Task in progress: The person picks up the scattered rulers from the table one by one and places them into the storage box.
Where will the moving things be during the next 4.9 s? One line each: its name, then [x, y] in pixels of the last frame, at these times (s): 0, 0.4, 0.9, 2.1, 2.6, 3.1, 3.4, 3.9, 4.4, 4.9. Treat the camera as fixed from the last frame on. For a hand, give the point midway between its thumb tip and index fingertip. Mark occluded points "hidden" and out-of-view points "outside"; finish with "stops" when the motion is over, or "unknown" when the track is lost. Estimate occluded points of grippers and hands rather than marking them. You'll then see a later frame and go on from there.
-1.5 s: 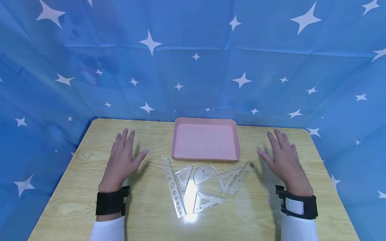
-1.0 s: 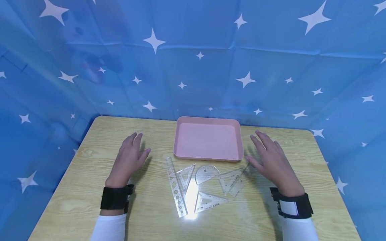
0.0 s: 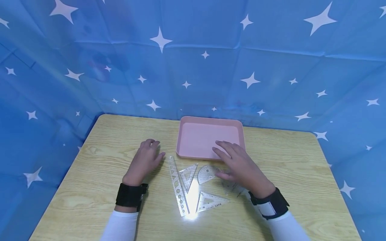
left hand: [161, 147] [168, 154] [173, 159] [173, 158] [173, 158] [172, 158] [172, 159] [172, 158] [172, 156] [171, 152]
right hand: [213, 161] [197, 172] [185, 187] [180, 201] [180, 199] [180, 200] [180, 199] [179, 199] [179, 198] [176, 186]

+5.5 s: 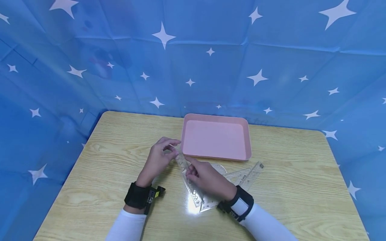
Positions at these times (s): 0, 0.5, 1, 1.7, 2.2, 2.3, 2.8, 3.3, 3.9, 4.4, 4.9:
clear straight ruler with stencil shapes: [187, 175] [191, 169] [193, 159] [194, 151] [202, 148] [203, 148] [208, 142] [210, 137] [212, 139] [213, 143] [213, 145]
left hand: [179, 147] [181, 145] [177, 144] [174, 141] [184, 143] [186, 144] [193, 139] [194, 135] [197, 137] [198, 140] [199, 141]
right hand: [184, 164] [188, 164] [194, 158] [204, 155] [212, 151] [214, 150] [219, 141] [220, 136] [223, 137] [223, 142] [223, 143]

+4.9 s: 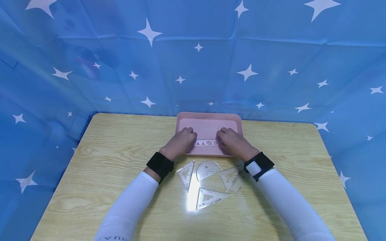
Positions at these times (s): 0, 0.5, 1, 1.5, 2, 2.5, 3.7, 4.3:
left hand: [193, 140] [193, 143] [194, 143] [195, 138] [190, 140] [188, 151] [187, 175] [184, 176]
right hand: [217, 141] [217, 142] [218, 142] [218, 139] [217, 141] [207, 154] [191, 177] [190, 177]

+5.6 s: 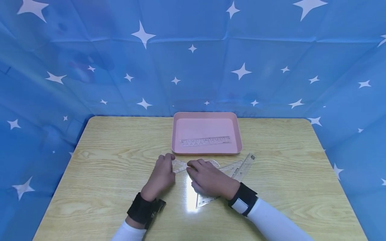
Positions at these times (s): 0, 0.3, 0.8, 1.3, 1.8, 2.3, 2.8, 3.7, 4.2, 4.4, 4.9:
small clear isosceles set square: [179, 165] [179, 165] [179, 165] [179, 166] [179, 166] [180, 167] [181, 168] [187, 165] [190, 153] [191, 144] [193, 135]
left hand: [173, 164] [176, 165] [175, 165] [174, 167] [175, 168] [177, 166] [178, 163] [184, 162] [187, 150] [188, 143] [190, 134]
right hand: [188, 174] [188, 174] [188, 175] [187, 175] [186, 174] [186, 170] [185, 166] [191, 161] [195, 150] [197, 143] [198, 131]

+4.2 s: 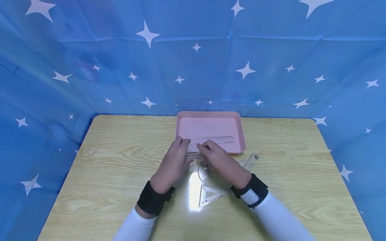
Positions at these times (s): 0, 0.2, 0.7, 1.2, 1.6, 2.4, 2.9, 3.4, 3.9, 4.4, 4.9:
small clear isosceles set square: [193, 152] [194, 144] [197, 134] [195, 126] [196, 125] [196, 126] stops
left hand: [191, 150] [191, 142] [193, 133] [192, 129] [192, 127] [190, 125] [191, 125] [190, 125] [191, 125] [191, 120] [193, 126]
right hand: [198, 149] [200, 142] [201, 131] [199, 127] [200, 127] [200, 126] [201, 132] [201, 133] [200, 129] [204, 129] [211, 143]

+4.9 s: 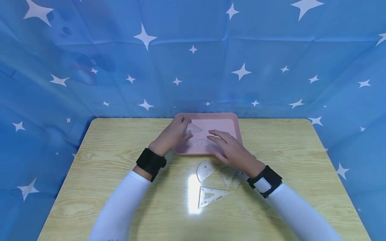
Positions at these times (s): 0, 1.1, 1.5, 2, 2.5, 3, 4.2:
clear 30-60 degree set square: [209, 195] [209, 195] [208, 193] [207, 192] [205, 188] stops
left hand: [190, 128] [201, 177] [201, 190] [200, 189] [198, 193] [199, 185] [199, 184]
right hand: [209, 144] [214, 191] [213, 190] [211, 188] [209, 187] stops

